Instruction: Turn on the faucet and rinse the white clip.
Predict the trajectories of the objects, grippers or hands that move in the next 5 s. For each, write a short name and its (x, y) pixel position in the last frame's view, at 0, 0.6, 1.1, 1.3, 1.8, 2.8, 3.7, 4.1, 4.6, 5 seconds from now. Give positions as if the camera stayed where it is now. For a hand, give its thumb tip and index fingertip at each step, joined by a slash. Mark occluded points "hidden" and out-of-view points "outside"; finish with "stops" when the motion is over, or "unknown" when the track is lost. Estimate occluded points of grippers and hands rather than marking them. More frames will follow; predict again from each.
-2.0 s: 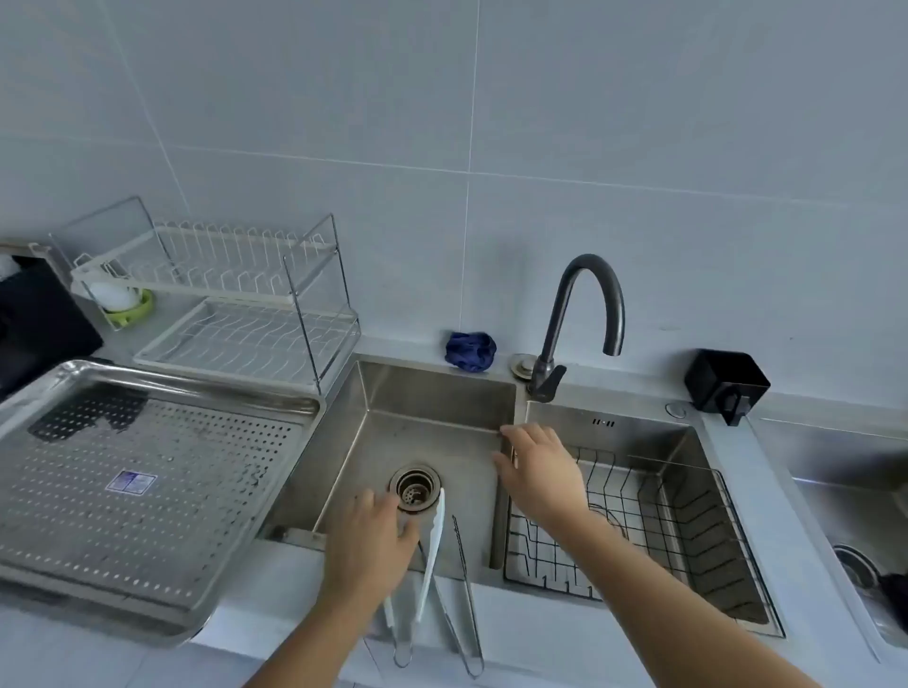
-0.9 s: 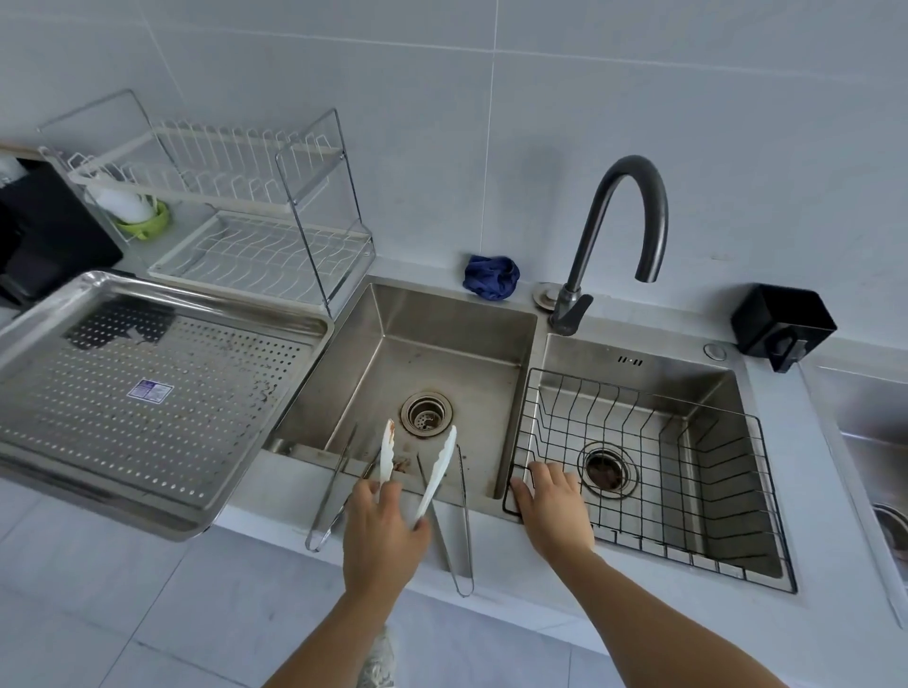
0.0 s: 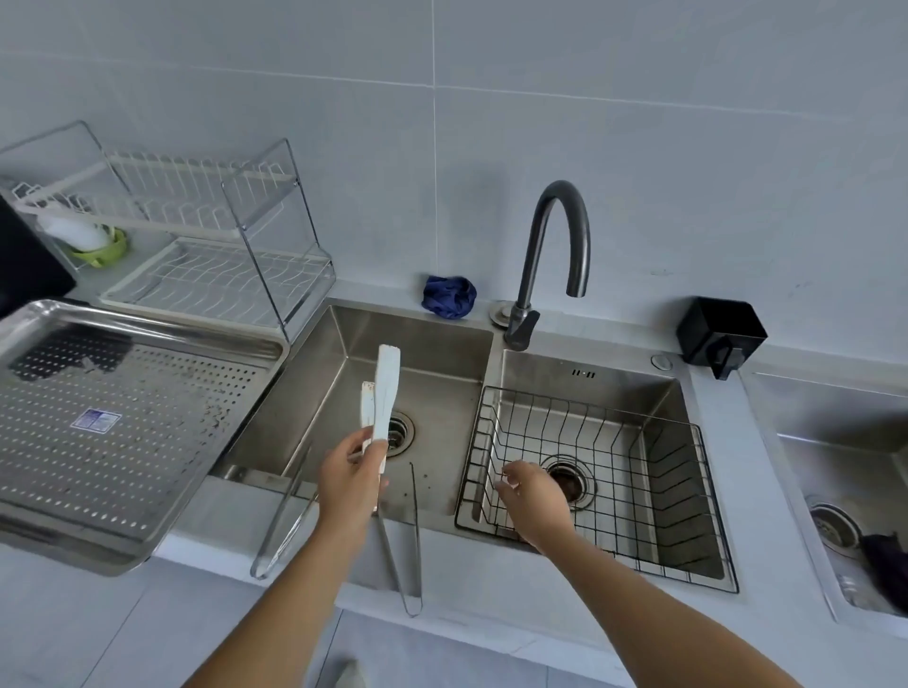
white tongs: (380, 418) (397, 362) (415, 355) (414, 363) (414, 371) (418, 370) (432, 373) (449, 388) (484, 400) (486, 389)
left hand: (382, 446)/(382, 430) (397, 391)/(413, 379) (412, 385)/(430, 369) (410, 392)/(429, 378) (414, 394)/(428, 394) (417, 398)/(431, 402) (428, 403)/(444, 408) (458, 403)/(457, 418) (488, 435)/(492, 426) (492, 416)/(496, 415)
right hand: (498, 480)/(502, 470) (538, 324)/(547, 316) (533, 320)/(530, 326) (534, 322)/(531, 328) (528, 322)/(528, 334) (532, 321)/(533, 332) (538, 323)/(534, 332) (537, 373)/(524, 381) (501, 363)/(491, 375) (503, 366)/(499, 380)

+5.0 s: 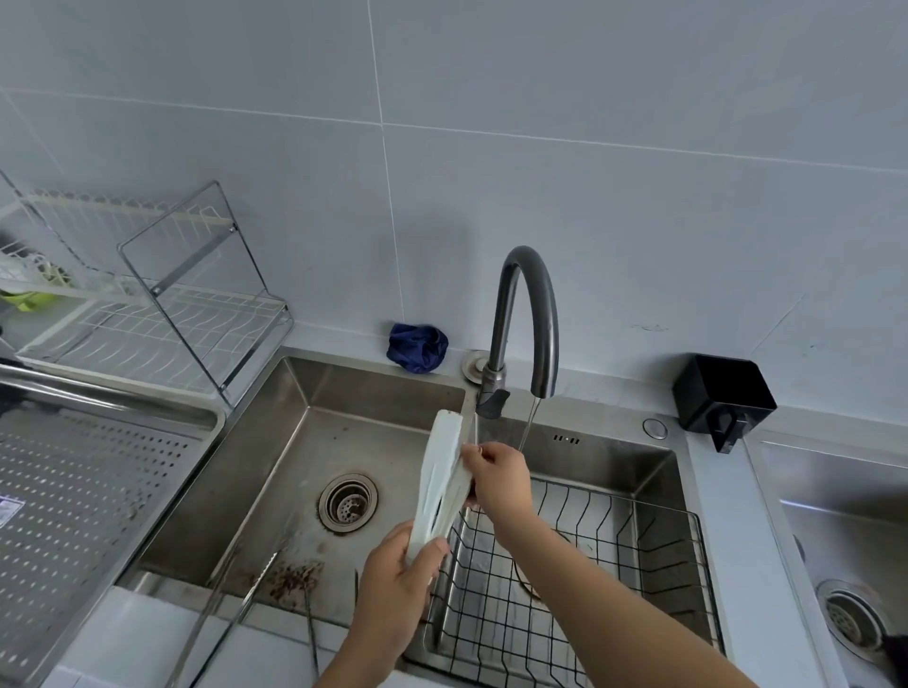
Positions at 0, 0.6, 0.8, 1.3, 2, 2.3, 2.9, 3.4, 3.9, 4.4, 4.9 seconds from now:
white tongs: (438, 496) (443, 506) (452, 506) (466, 495) (465, 488) (464, 490) (460, 484) (466, 491) (458, 490) (461, 489) (467, 483)
left hand: (442, 537)/(449, 534) (434, 543)/(443, 547) (443, 542)/(454, 539) (462, 519)/(460, 545) (453, 520)/(429, 554) (451, 521)/(426, 554) (446, 512)/(421, 548) (453, 505)/(458, 533) (436, 508)/(453, 528) (440, 503)/(455, 528) (445, 494)/(464, 502)
right hand: (467, 450)/(462, 466) (487, 473)/(470, 466) (493, 460)/(479, 470) (515, 461)/(502, 467) (484, 498)/(498, 467) (497, 484)/(494, 464) (505, 464)/(497, 452) (523, 446)/(502, 446) (532, 441)/(496, 453) (526, 425)/(519, 453) (525, 410)/(517, 444)

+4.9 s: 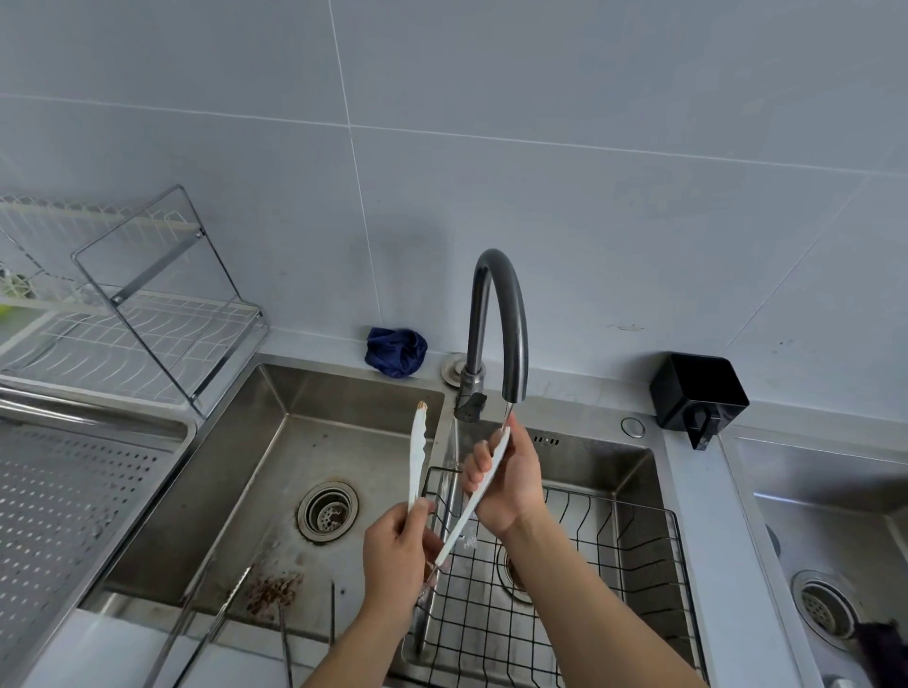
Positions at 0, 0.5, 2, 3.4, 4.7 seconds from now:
white tongs: (443, 489) (452, 484) (476, 457) (488, 471) (473, 508)
left hand: (421, 501)/(440, 509) (437, 493)/(447, 514) (480, 475)/(485, 472) (465, 458)/(488, 459) (461, 488)/(479, 497)
right hand: (500, 414)/(492, 448) (498, 417)/(489, 435) (496, 442)/(492, 445) (484, 490)/(477, 480) (478, 424)/(474, 438)

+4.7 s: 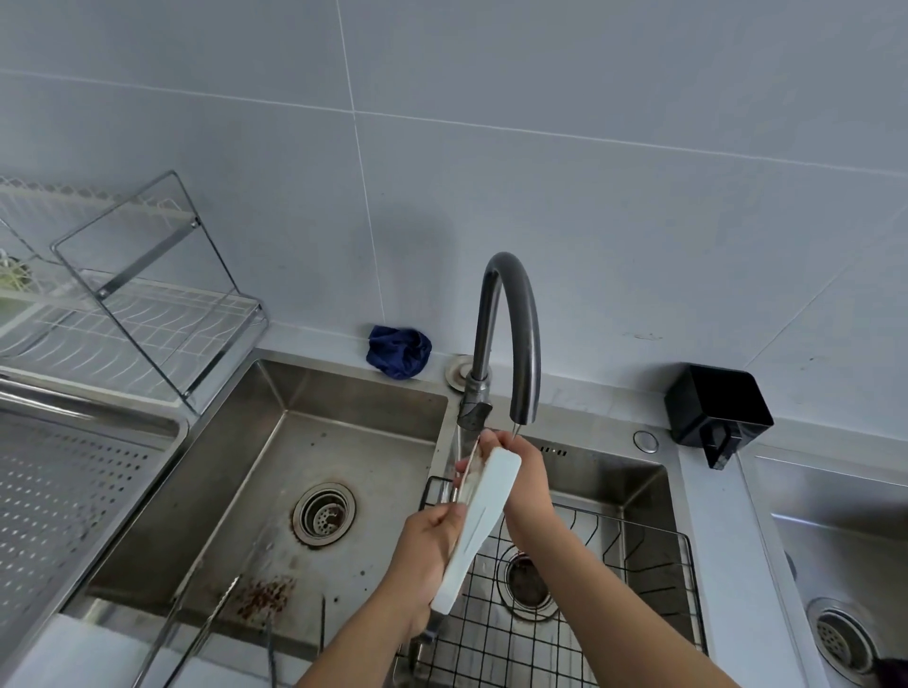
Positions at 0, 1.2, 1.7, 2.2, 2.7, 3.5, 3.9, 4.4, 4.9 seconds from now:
white tongs: (474, 528) (470, 548) (473, 534) (484, 535) (460, 531) (457, 540) (455, 526) (448, 493) (457, 509)
left hand: (461, 506)/(481, 516) (462, 525)/(484, 548) (466, 504)/(484, 519) (478, 510)/(498, 528) (487, 527)/(506, 550) (475, 544)/(487, 562) (448, 503)/(480, 535) (450, 547)/(470, 516) (470, 493)/(476, 526)
right hand: (482, 437)/(478, 452) (480, 461)/(476, 475) (495, 452)/(482, 460) (512, 442)/(493, 458) (495, 444)/(490, 470) (492, 496)/(476, 487) (489, 475)/(479, 476) (446, 506)/(452, 485) (484, 436)/(476, 470)

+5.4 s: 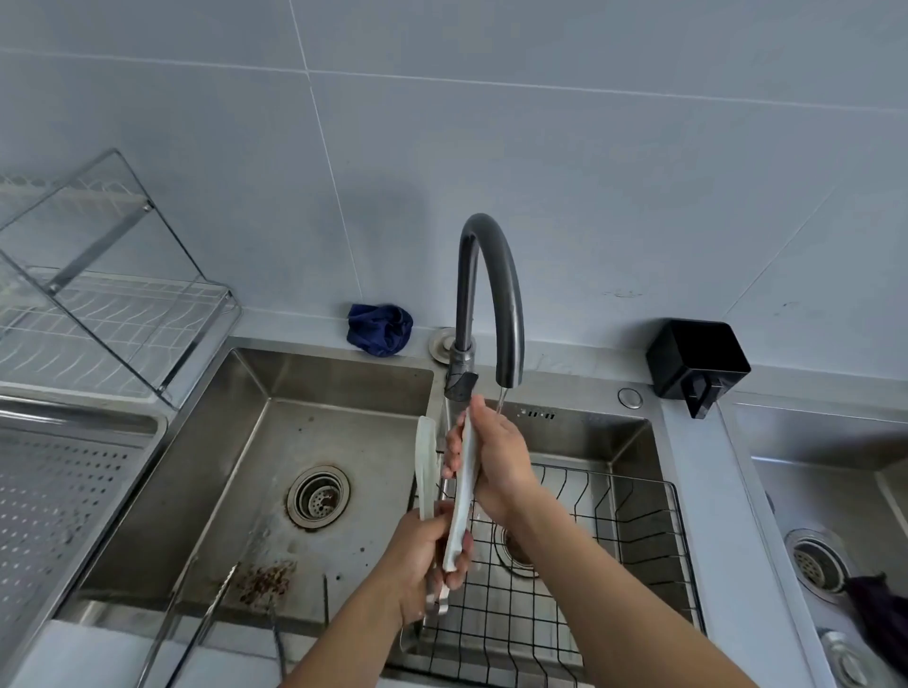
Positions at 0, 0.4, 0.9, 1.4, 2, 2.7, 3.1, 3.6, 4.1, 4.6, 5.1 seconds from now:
white tongs: (447, 496) (447, 488) (457, 480) (482, 480) (458, 434) (459, 414) (451, 409) (408, 412) (404, 412) (471, 451) (484, 420)
left hand: (461, 523)/(468, 524) (457, 505)/(468, 520) (460, 473)/(481, 515) (476, 456)/(497, 524) (479, 423)/(491, 427) (477, 408)/(490, 412) (456, 393)/(468, 370) (392, 367)/(395, 378) (375, 389)/(378, 371) (463, 400)/(476, 402) (506, 397)/(494, 398)
right hand: (469, 395)/(453, 424) (475, 404)/(461, 413) (485, 399)/(459, 438) (497, 393)/(469, 403) (508, 412)/(475, 430) (461, 454)/(462, 443) (461, 454)/(473, 412) (434, 437)/(461, 438) (480, 414)/(463, 419) (451, 470)/(465, 456) (485, 458)/(488, 426)

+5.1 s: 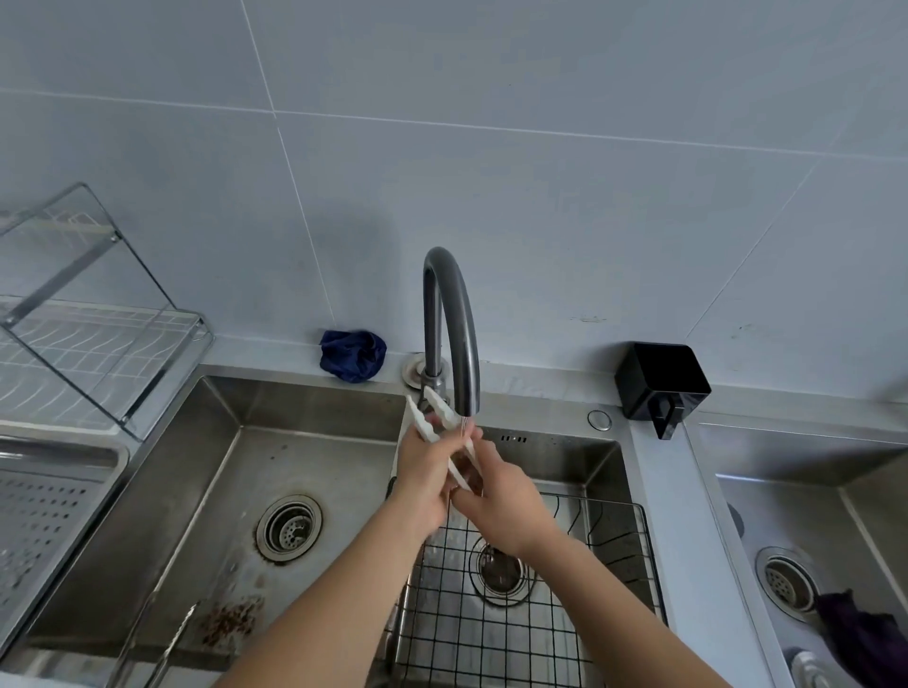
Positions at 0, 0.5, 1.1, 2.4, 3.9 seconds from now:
white tongs: (450, 447) (430, 450) (414, 444) (563, 624) outside
left hand: (472, 423)/(461, 424) (435, 431)/(420, 396) (423, 415)/(435, 405) (433, 590)/(417, 530) (294, 664)/(253, 678)
right hand: (451, 485)/(455, 452) (439, 502)/(435, 440) (437, 507)/(436, 473) (529, 624)/(584, 549) (465, 663)/(466, 629)

